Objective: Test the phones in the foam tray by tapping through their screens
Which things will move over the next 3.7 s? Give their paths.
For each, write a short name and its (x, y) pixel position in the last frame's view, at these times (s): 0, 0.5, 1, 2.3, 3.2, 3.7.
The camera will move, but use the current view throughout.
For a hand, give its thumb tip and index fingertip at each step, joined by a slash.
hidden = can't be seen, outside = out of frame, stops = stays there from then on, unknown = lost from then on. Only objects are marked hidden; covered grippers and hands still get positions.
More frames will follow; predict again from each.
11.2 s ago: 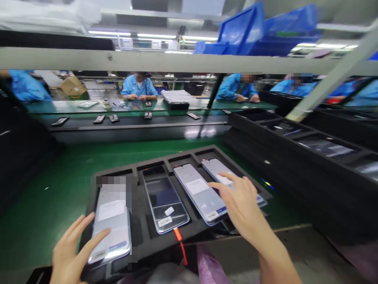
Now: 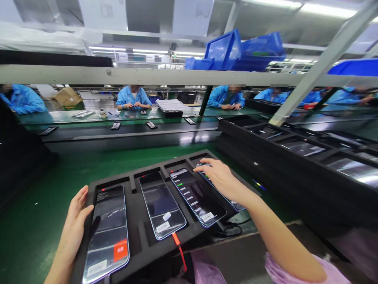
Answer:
red charging cable: (181, 252) (181, 252) (181, 252) (181, 252) (184, 253) (253, 276)
black charging cable: (107, 281) (107, 281) (107, 281) outside outside outside
left hand: (91, 198)/(86, 185) (89, 197)/(88, 186) (96, 274)/(88, 239) (140, 252)/(145, 236) (154, 233)/(162, 215) (180, 231)/(186, 216)
right hand: (204, 168)/(193, 172) (214, 169)/(205, 173) outside (214, 272)/(198, 253) (189, 261)/(173, 232) (238, 282)/(225, 257)

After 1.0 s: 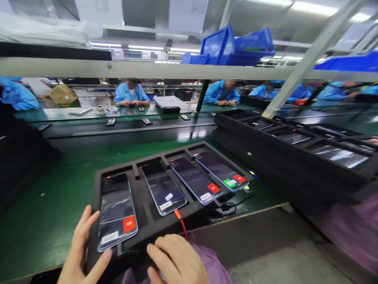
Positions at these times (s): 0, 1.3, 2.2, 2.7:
red charging cable: (182, 225) (182, 225) (187, 226) (248, 243)
black charging cable: (123, 254) (227, 275) (219, 255) (275, 278)
left hand: (112, 242)/(101, 215) (149, 224)/(154, 207) (161, 209)/(167, 194) (183, 207)/(188, 194)
right hand: (156, 270)/(149, 255) (214, 238)/(200, 224) (192, 230)/(177, 211) (234, 248)/(223, 230)

